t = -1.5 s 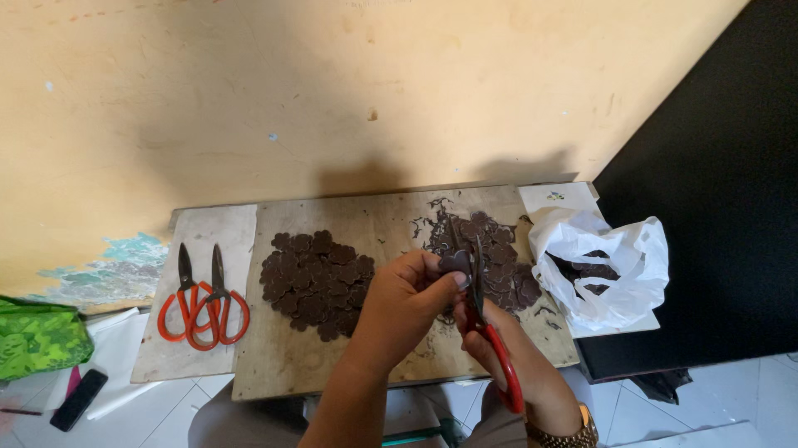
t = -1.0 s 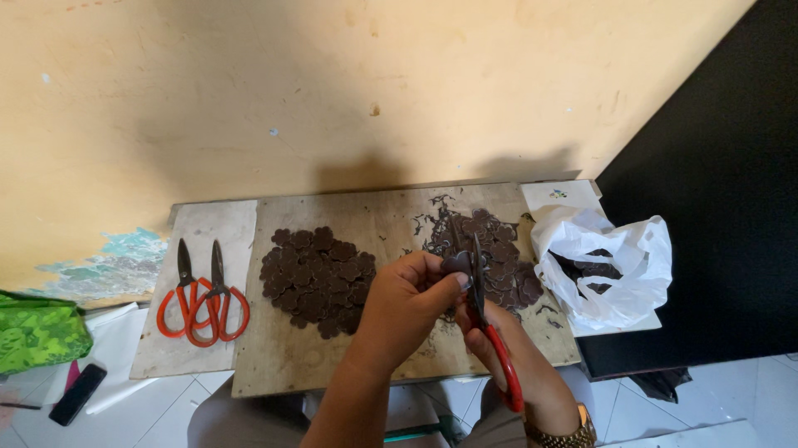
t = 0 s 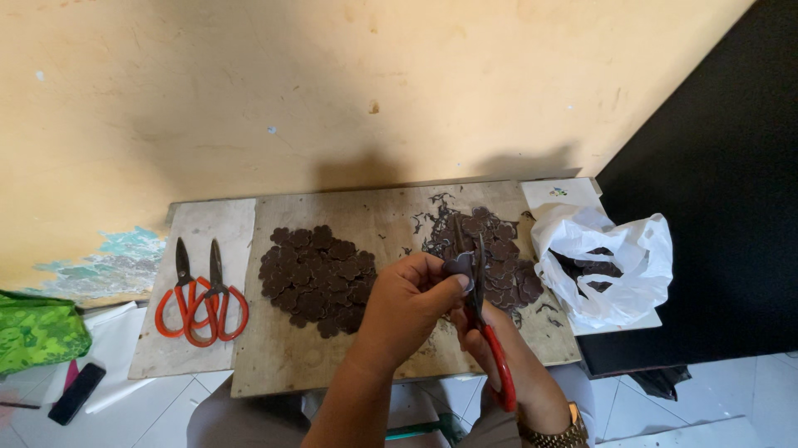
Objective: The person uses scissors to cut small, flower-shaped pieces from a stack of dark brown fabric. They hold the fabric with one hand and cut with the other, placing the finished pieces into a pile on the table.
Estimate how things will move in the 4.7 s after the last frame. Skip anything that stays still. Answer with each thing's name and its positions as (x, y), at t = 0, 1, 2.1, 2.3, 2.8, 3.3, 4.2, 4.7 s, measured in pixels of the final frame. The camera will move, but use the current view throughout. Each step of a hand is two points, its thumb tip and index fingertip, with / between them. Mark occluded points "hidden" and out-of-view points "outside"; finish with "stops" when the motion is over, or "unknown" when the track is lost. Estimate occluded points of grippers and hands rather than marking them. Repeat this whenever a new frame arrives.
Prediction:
brown fabric flower piece: (459, 266) (461, 268) (468, 269) stops
left hand: (460, 280)/(455, 283) (465, 280)/(462, 282) (470, 281)/(466, 278) (472, 284)/(466, 280) (467, 284)/(468, 283) (470, 279)/(471, 274) (478, 285)/(475, 283) (470, 281)/(467, 282)
right hand: (468, 330)/(459, 328) (470, 329)/(459, 323) (477, 335)/(459, 318) (480, 336)/(462, 324) (483, 337)/(460, 327) (488, 335)/(462, 317) (483, 330)/(470, 328) (481, 321)/(474, 332)

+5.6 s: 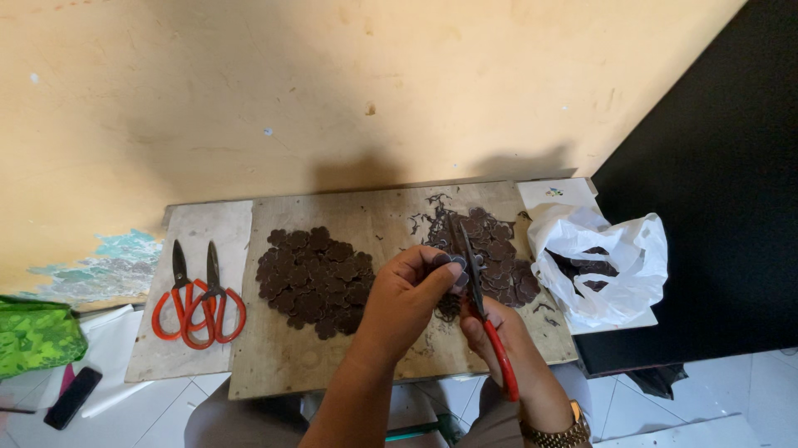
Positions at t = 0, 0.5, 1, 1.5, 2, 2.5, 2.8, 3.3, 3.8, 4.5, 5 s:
red-handled scissors: (483, 315) (482, 316) (480, 317) (481, 320) (481, 322) (481, 322) (479, 319) (480, 315) (478, 313) (458, 272) (446, 245)
brown fabric flower piece: (454, 269) (450, 267) (444, 267) (442, 266) (445, 269) (443, 270) (441, 263) (436, 267) (431, 270) (335, 259) (364, 263)
left hand: (452, 268)/(453, 272) (451, 269)/(452, 273) (450, 270)/(451, 274) (448, 270)/(449, 275) (454, 279)/(455, 280) (451, 277)/(452, 277) (451, 274)/(450, 268) (447, 281)/(447, 272) (442, 283)/(442, 275) (350, 275)/(351, 271) (375, 283)/(381, 274)
right hand: (467, 317)/(471, 334) (467, 322)/(467, 332) (464, 320)/(466, 335) (459, 325)/(471, 338) (463, 326)/(450, 320) (464, 325)/(468, 336) (463, 320)/(462, 333) (463, 320)/(454, 311) (461, 311)/(457, 316) unknown

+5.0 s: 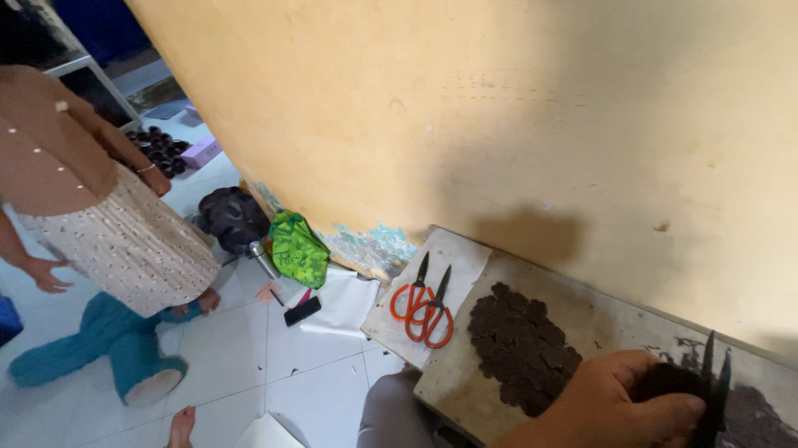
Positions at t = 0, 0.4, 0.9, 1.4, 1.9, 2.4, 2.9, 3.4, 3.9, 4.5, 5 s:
red-handled scissors: (714, 411) outside outside outside outside outside outside outside outside outside outside
brown fabric flower piece: (671, 385) (718, 388) outside outside (791, 431) outside (781, 415) (791, 423) (794, 424) (796, 426) (787, 423)
left hand: (683, 410)/(679, 404) (734, 409)/(738, 404) outside outside outside outside (785, 431)/(778, 441) (791, 437)/(783, 446) outside/(792, 445) (793, 444)/outside (787, 439)/outside
right hand: (677, 422)/(660, 410) outside/(689, 438) outside outside outside outside outside outside outside outside outside

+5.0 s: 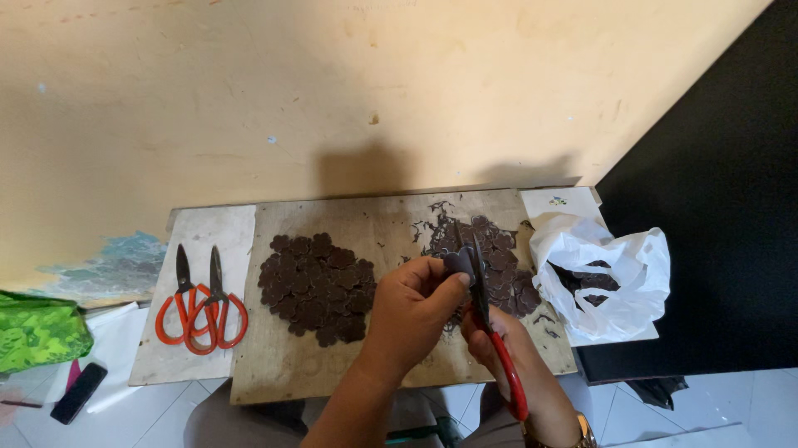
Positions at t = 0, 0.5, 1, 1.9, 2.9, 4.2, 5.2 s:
red-handled scissors: (489, 326) (490, 336) (493, 338) (486, 345) (477, 377) (473, 371) (483, 360)
brown fabric flower piece: (459, 264) (463, 274) (464, 276) (458, 287) (450, 326) (451, 331) (456, 323)
left hand: (461, 277)/(463, 285) (465, 287)/(469, 290) (468, 288)/(472, 290) (463, 300)/(458, 299) (453, 337)/(451, 334) (451, 335)/(445, 333) (455, 322)/(452, 317)
right hand: (475, 328)/(471, 339) (478, 341)/(467, 341) (481, 339)/(468, 344) (472, 350)/(466, 353) (468, 393)/(452, 379) (464, 384)/(443, 364) (466, 357)/(458, 362)

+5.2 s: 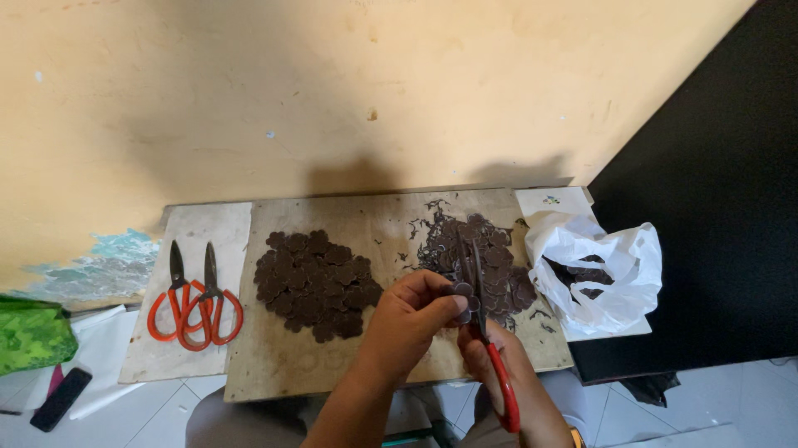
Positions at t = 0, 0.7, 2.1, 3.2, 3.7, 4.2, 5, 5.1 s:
red-handled scissors: (486, 340) (472, 344) (485, 351) (485, 346) (480, 348) (484, 347) (496, 356) (497, 355)
brown fabric flower piece: (460, 301) (445, 289) (460, 286) (454, 282) (452, 282) (456, 288) (470, 298) (471, 297)
left hand: (460, 300)/(456, 295) (446, 293)/(445, 295) (464, 300)/(453, 289) (458, 295)/(449, 287) (455, 297)/(446, 286) (460, 303)/(450, 289) (475, 313)/(462, 292) (474, 312)/(461, 293)
right hand: (470, 336)/(460, 345) (458, 352)/(447, 347) (464, 358)/(459, 350) (468, 348)/(465, 357) (462, 351)/(466, 362) (466, 355)/(464, 355) (484, 360)/(473, 361) (482, 363)/(473, 360)

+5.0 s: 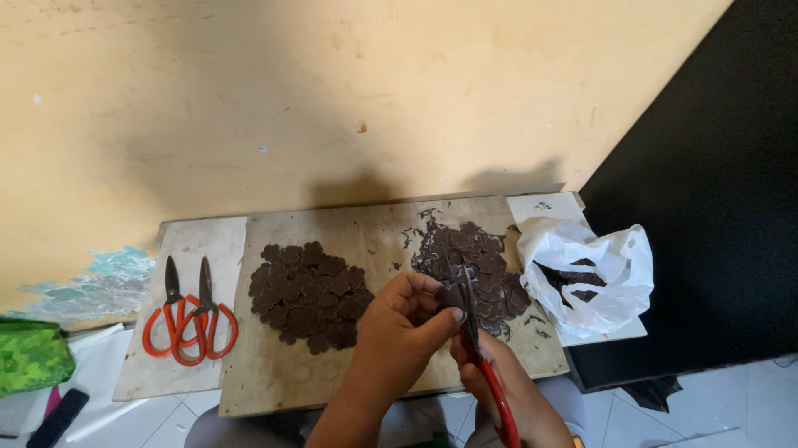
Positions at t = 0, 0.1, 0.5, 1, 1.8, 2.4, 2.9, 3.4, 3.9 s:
red-handled scissors: (479, 356) (480, 355) (484, 357) (480, 354) (474, 345) (469, 346) (467, 345) (472, 321) (463, 323)
brown fabric flower piece: (451, 299) (453, 298) (462, 310) (458, 320) (449, 305) (438, 303) (432, 298) (426, 287) (324, 286)
left hand: (456, 314)/(444, 294) (455, 312)/(443, 294) (459, 320)/(457, 315) (461, 326)/(450, 327) (451, 316)/(444, 312) (441, 302)/(439, 300) (435, 298)/(434, 295) (428, 295)/(438, 281) (337, 282)/(324, 272)
right hand: (465, 360)/(458, 362) (464, 363)/(458, 362) (471, 371)/(457, 354) (465, 367)/(455, 360) (458, 348)/(449, 352) (454, 347)/(450, 358) (446, 349)/(451, 358) (455, 325)/(452, 338) (445, 332)/(454, 331)

